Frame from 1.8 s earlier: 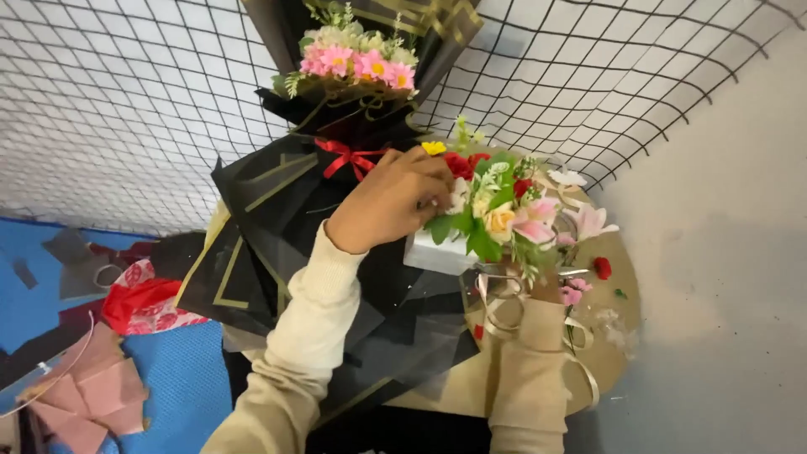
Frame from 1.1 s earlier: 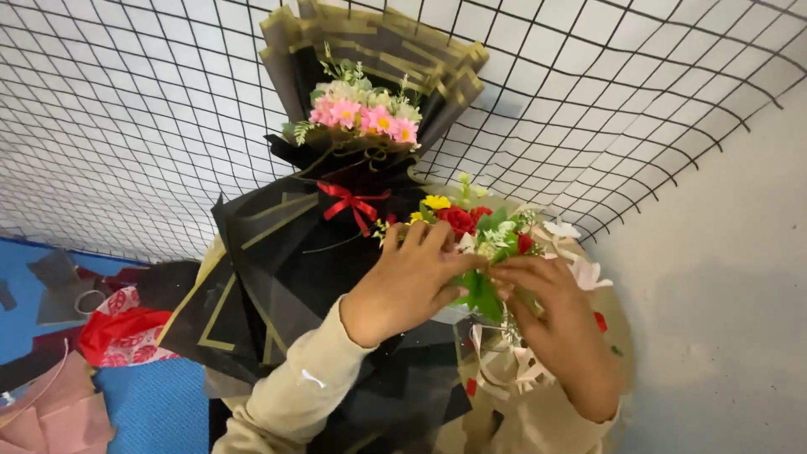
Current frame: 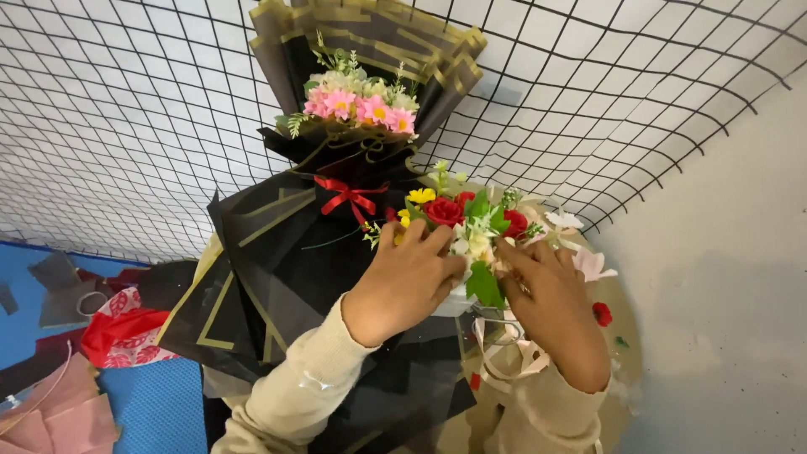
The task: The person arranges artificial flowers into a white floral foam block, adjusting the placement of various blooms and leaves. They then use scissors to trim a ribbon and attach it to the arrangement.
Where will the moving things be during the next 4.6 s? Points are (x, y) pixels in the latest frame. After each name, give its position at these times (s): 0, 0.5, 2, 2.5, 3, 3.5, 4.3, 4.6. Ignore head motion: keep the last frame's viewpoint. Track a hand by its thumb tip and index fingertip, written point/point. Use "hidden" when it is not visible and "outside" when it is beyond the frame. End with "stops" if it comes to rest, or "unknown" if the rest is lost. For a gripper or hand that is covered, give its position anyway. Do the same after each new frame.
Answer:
left hand: (450, 280)/(450, 276) (451, 282)/(466, 272) (428, 274)/(447, 235) (413, 241)/(427, 247) (434, 248)/(440, 237) (452, 256)/(455, 255) (429, 249)/(447, 240) (436, 239)/(444, 236)
right hand: (506, 275)/(495, 248) (498, 283)/(495, 262) (557, 289)/(561, 252) (563, 284)/(559, 269) (511, 285)/(509, 269) (468, 285)/(467, 264) (474, 274)/(473, 274) (477, 277)/(476, 276)

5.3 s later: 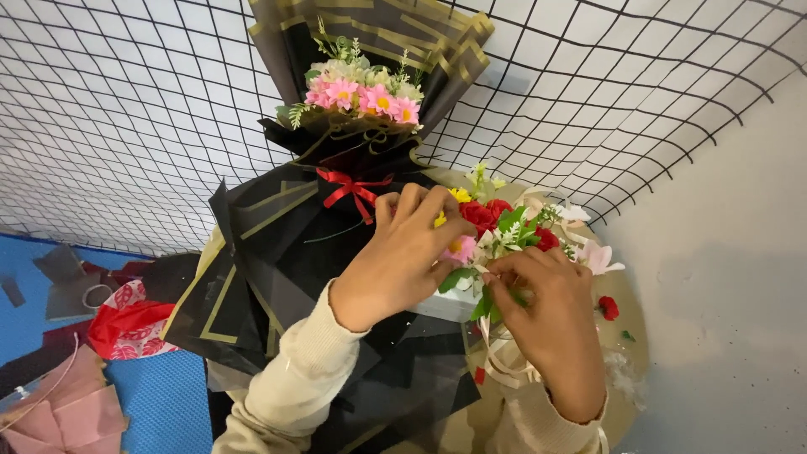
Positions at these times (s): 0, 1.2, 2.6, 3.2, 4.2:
left hand: (448, 255)/(466, 236) (443, 252)/(462, 240) (452, 234)/(454, 227) (460, 240)/(454, 225) (441, 251)/(460, 254)

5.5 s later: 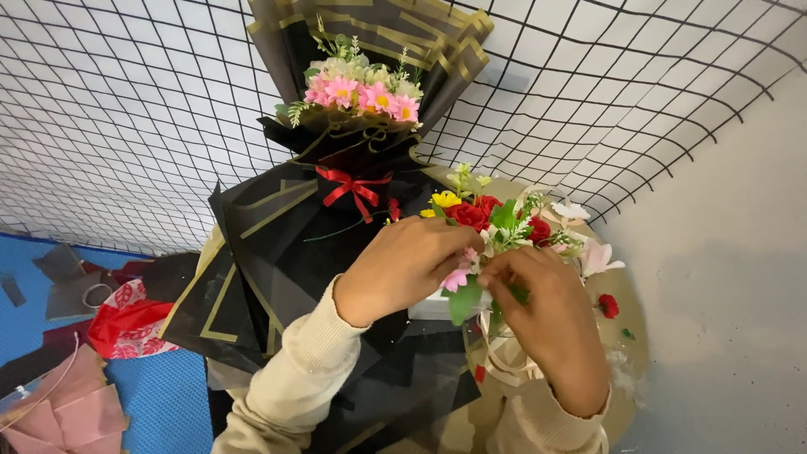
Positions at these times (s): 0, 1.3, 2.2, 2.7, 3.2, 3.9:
artificial flower arrangement in white foam block: (479, 248) (480, 248) (490, 242) (498, 245) (499, 258) (487, 252)
left hand: (462, 258)/(466, 255) (468, 274)/(478, 251) (455, 246)/(483, 237) (449, 245)/(482, 249) (437, 252)/(478, 258) (471, 253)/(487, 236)
right hand: (481, 281)/(482, 280) (496, 268)/(491, 272) (484, 272)/(491, 256) (508, 254)/(499, 257) (514, 266)/(508, 267) (493, 261)/(487, 246)

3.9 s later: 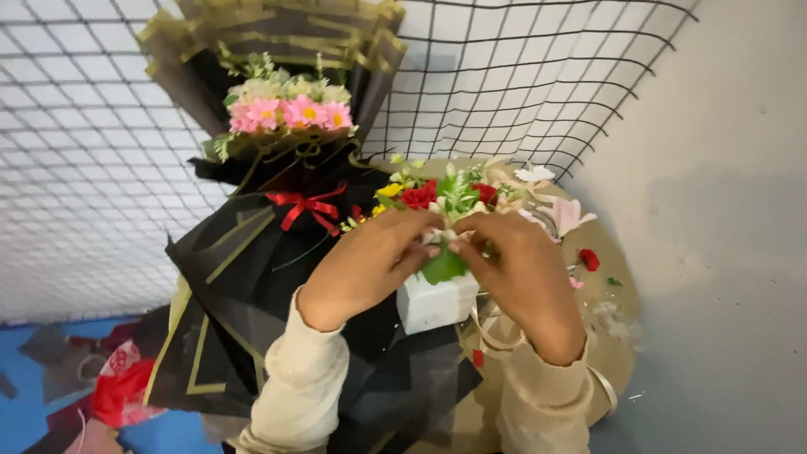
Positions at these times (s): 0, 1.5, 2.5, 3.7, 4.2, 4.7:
left hand: (431, 250)/(444, 228) (429, 255)/(442, 240) (416, 253)/(425, 253) (424, 267)/(440, 263) (422, 255)/(436, 257) (427, 259)/(442, 251)
right hand: (456, 252)/(447, 238) (459, 252)/(454, 250) (445, 269)/(444, 247) (456, 258)/(450, 256) (444, 266)/(450, 257) (435, 264)/(449, 262)

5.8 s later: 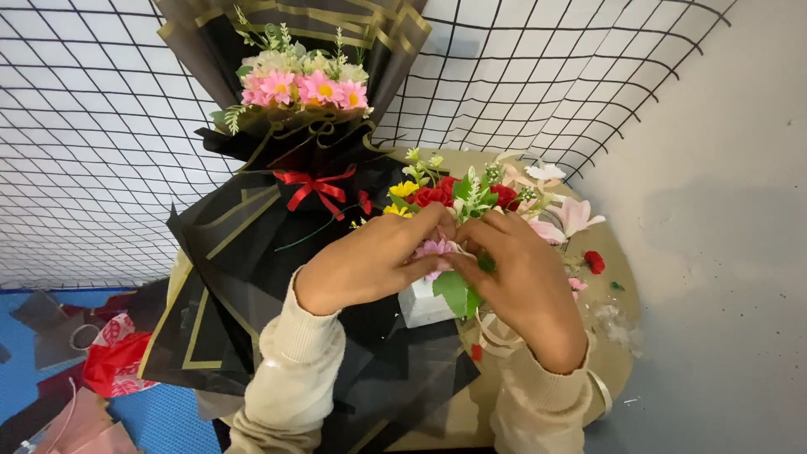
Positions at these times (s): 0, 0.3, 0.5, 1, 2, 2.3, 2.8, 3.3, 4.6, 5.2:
artificial flower arrangement in white foam block: (453, 238) (452, 238) (452, 238) (452, 237) (450, 237) (450, 236) (451, 233) (449, 228) (430, 280) (418, 254)
left hand: (438, 257)/(453, 235) (431, 246)/(447, 228) (434, 245)/(448, 221) (432, 240)/(448, 190) (424, 252)/(452, 206) (422, 252)/(449, 217) (423, 241)/(442, 212) (426, 245)/(445, 203) (434, 225)/(443, 197) (407, 214)/(417, 196)
right hand: (449, 259)/(454, 246) (451, 260)/(453, 250) (453, 259)/(454, 252) (452, 258)/(453, 255) (450, 263)/(447, 243) (449, 255)/(448, 252) (454, 255)/(450, 239) (455, 237)/(444, 232) (459, 251)/(442, 228) (446, 244)/(445, 242)

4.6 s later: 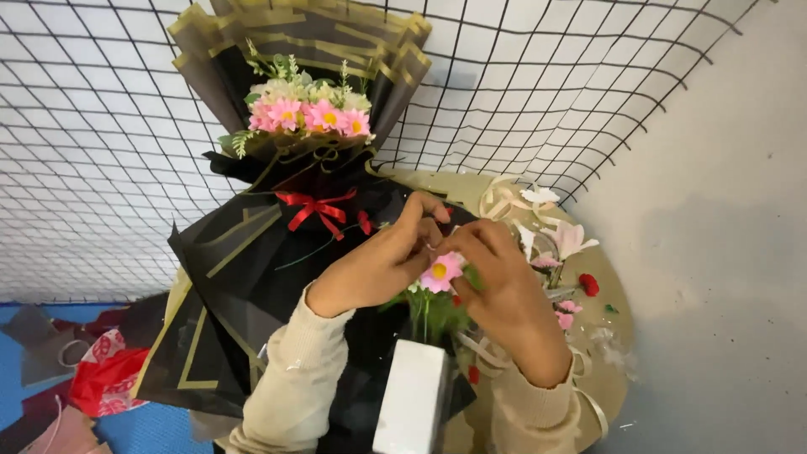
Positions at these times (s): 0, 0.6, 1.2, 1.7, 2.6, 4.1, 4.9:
artificial flower arrangement in white foam block: (429, 303) (417, 276) (395, 285) (438, 245) (457, 250) (431, 252) (429, 236)
left hand: (434, 249)/(443, 223) (406, 237)/(417, 220) (389, 294)/(359, 302) (412, 279)/(411, 259) (432, 238)/(440, 230) (369, 258)/(422, 253) (426, 276)/(446, 254)
right hand: (457, 274)/(441, 252) (445, 266)/(443, 264) (402, 298)/(399, 304) (425, 287)/(432, 271) (445, 307)/(452, 296) (465, 317)/(471, 322) (465, 276)/(459, 260)

